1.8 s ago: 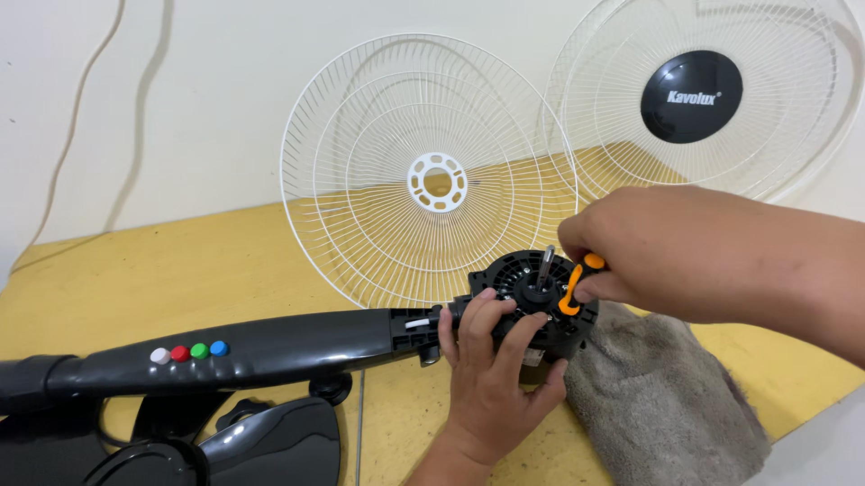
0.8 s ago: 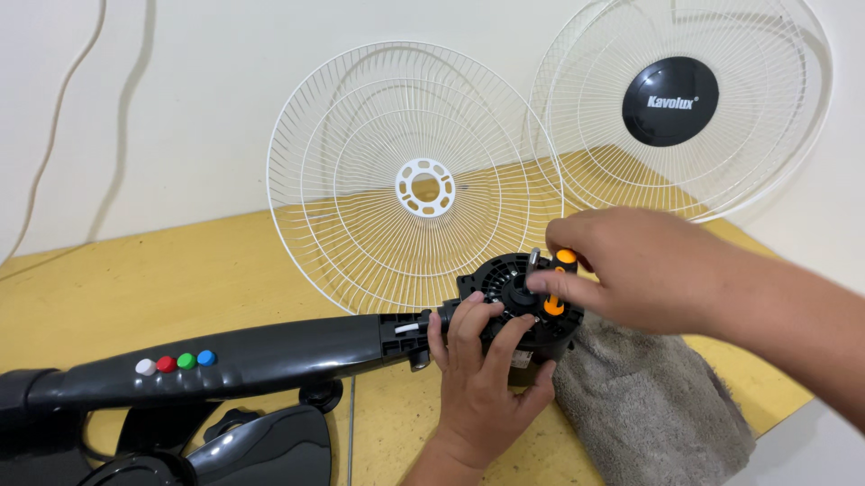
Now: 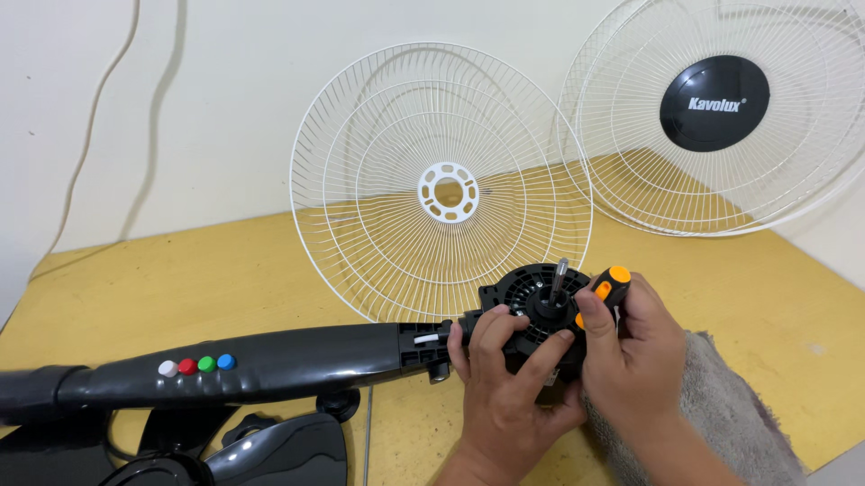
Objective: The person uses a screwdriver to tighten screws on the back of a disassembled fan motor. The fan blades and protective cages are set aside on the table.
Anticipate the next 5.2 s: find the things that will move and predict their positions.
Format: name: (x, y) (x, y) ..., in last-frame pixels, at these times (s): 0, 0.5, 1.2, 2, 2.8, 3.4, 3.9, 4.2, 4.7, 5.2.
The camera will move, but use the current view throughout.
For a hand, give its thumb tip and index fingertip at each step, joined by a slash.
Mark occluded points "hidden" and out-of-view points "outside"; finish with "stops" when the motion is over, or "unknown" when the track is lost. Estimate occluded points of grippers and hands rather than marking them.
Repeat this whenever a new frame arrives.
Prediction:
orange and black screwdriver: (601, 296) (617, 288) (585, 304) (584, 302) (589, 304) (583, 307) (588, 302) (587, 301) (583, 303) (590, 305)
left hand: (581, 390)/(567, 337) (575, 385)/(559, 332) (576, 384)/(559, 330) (576, 385)/(563, 330) (574, 384)/(590, 337) (573, 388)/(592, 340) (575, 386)/(591, 342) (574, 387)/(589, 344) (573, 384)/(589, 339) (573, 386)/(576, 343)
right hand: (583, 281)/(591, 289) (605, 293)/(602, 293) (580, 307)/(593, 257) (575, 318)/(583, 256) (577, 301)/(609, 274) (577, 309)/(619, 298) (578, 305)/(642, 287) (579, 308)/(647, 298) (561, 302)/(630, 302) (579, 310)/(644, 311)

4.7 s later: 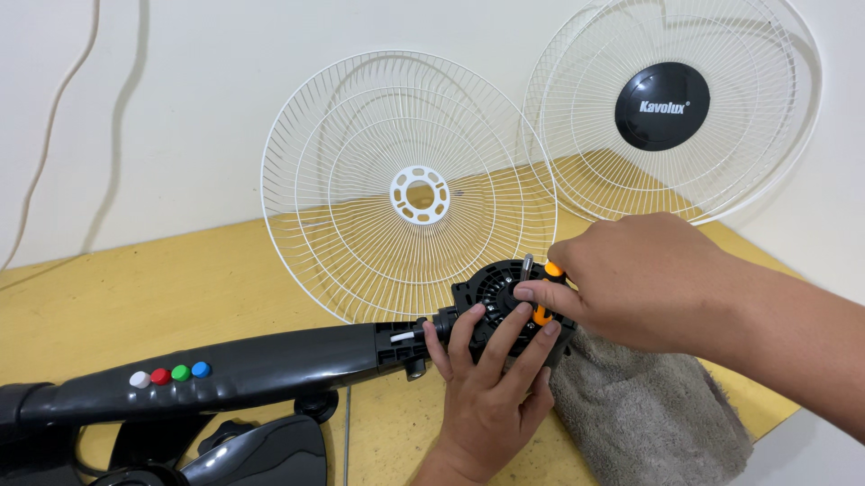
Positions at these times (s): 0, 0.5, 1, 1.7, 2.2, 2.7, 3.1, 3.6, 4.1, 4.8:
black fan motor with stand: (510, 319) (512, 319) (513, 320) (513, 318) (515, 317) (513, 318) (517, 318) (544, 328) (557, 322) (555, 324)
left hand: (543, 374)/(556, 329) (543, 376)/(543, 333) (546, 375)/(510, 317) (548, 371)/(510, 321) (547, 373)/(513, 319) (546, 372)/(528, 325) (533, 353)/(510, 313) (570, 283)/(561, 266) (528, 291)/(529, 268) (543, 293)/(539, 265)
right hand: (527, 295)/(591, 292) (545, 301)/(603, 299) (542, 291)/(590, 284) (531, 316)/(557, 293) (521, 305)/(595, 303) (519, 307)/(552, 279) (509, 302)/(545, 302) (522, 327)/(551, 301) (518, 355)/(581, 297) (523, 355)/(574, 307)

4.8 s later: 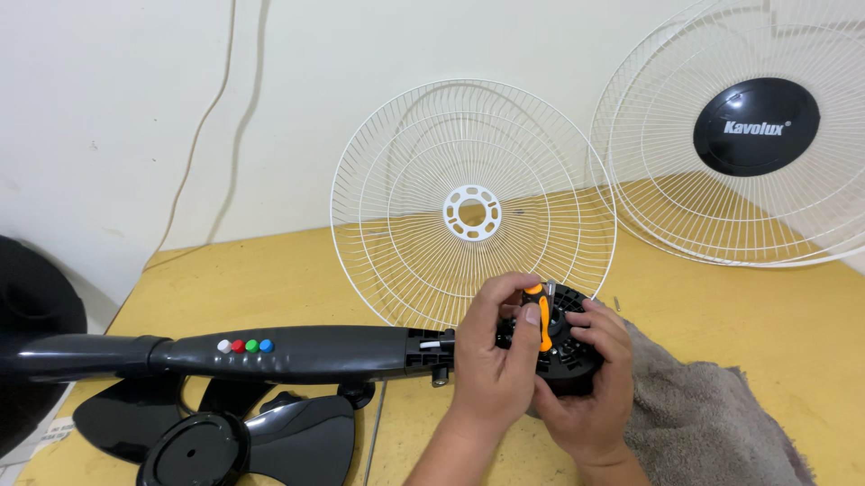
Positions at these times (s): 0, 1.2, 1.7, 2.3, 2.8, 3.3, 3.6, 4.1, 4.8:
orange and black screwdriver: (539, 317) (541, 314) (544, 315) (546, 316) (546, 315) (537, 300) (530, 299) (543, 302) (538, 308)
left hand: (534, 310)/(531, 282) (556, 325)/(538, 290) (541, 321)/(542, 283) (545, 325)/(541, 285) (574, 336)/(548, 286) (545, 306)/(536, 255) (540, 304)/(529, 256) (552, 313)/(552, 266) (550, 317)/(546, 272)
right hand: (521, 369)/(578, 330) (528, 359)/(593, 298) (528, 354)/(593, 304) (530, 351)/(589, 306) (525, 356)/(589, 305) (523, 363)/(589, 304) (521, 364)/(590, 304) (522, 365)/(590, 304) (530, 362)/(591, 301)

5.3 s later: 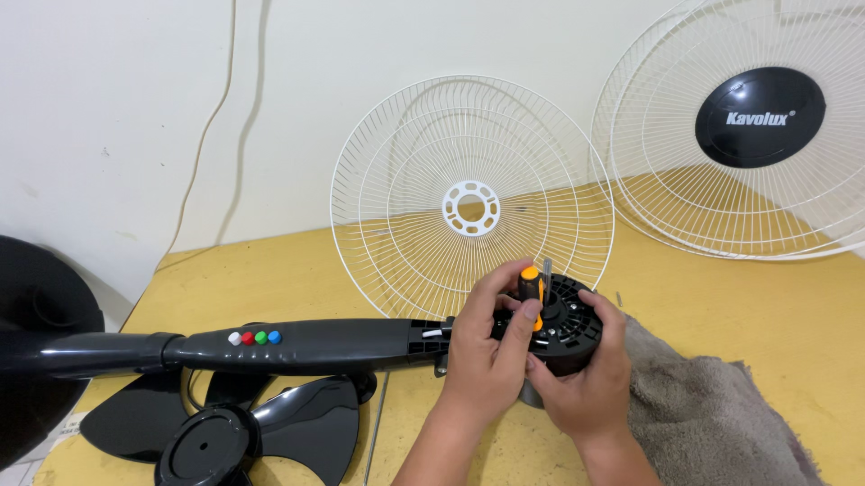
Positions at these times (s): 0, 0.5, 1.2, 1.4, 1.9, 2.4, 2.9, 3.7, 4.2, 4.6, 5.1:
left hand: (537, 307)/(527, 266) (541, 302)/(525, 263) (551, 303)/(528, 294) (545, 307)/(535, 290) (555, 322)/(531, 292) (551, 318)/(524, 296) (548, 311)/(519, 297) (539, 322)/(538, 302) (554, 334)/(529, 306) (549, 328)/(530, 302) (548, 325)/(524, 313)

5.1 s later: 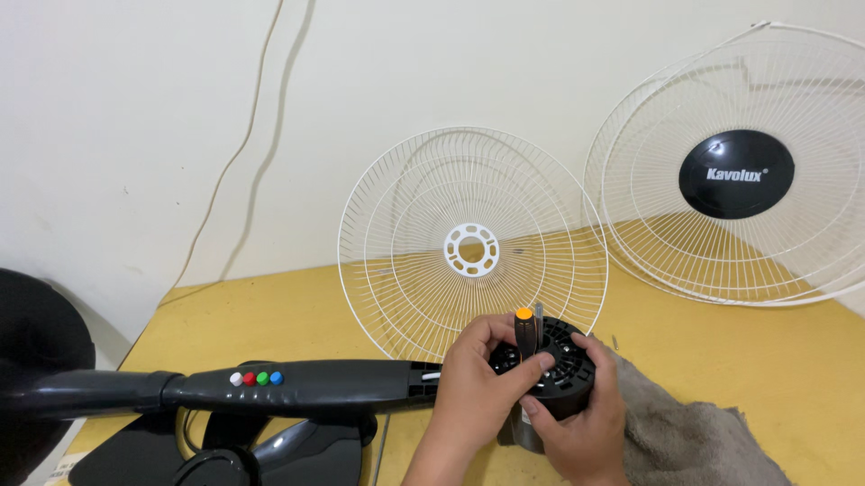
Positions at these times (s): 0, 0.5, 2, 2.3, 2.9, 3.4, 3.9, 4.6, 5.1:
orange and black screwdriver: (526, 337) (526, 334) (527, 333) (524, 337) (526, 333) (526, 333) (524, 333) (525, 331) (506, 314)
left hand: (542, 362)/(519, 349) (544, 361)/(519, 350) (540, 355)/(532, 346) (544, 356)/(519, 354) (541, 359)/(530, 351) (544, 362)/(515, 346) (542, 355)/(517, 354) (537, 351)/(525, 349) (522, 333)/(516, 331)

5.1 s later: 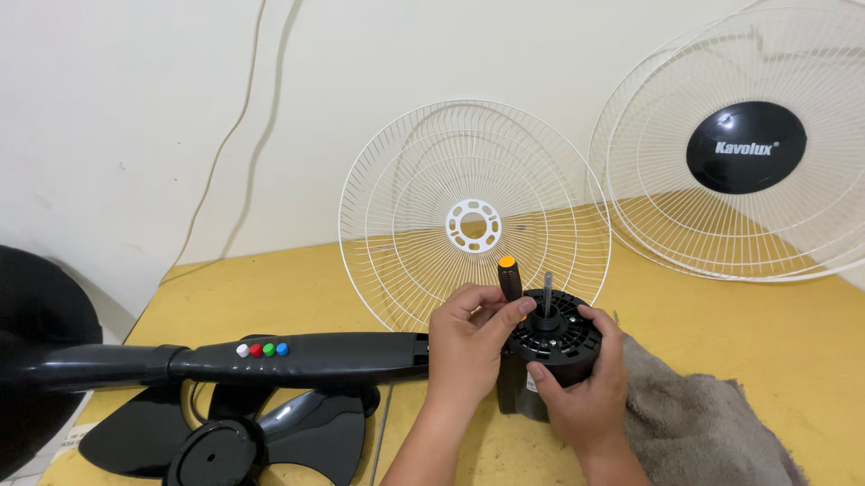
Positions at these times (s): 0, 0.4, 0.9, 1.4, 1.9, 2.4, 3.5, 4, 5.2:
orange and black screwdriver: (512, 286) (515, 294) (519, 292) (512, 297) (512, 297) (524, 301) (516, 300) (522, 305) (528, 302)
left hand: (528, 305)/(521, 303) (533, 314)/(524, 310) (534, 317)/(524, 304) (529, 316)/(519, 311) (526, 318)/(502, 255) (535, 324)/(526, 266) (527, 317)/(514, 262) (533, 329)/(528, 273) (536, 315)/(529, 294)

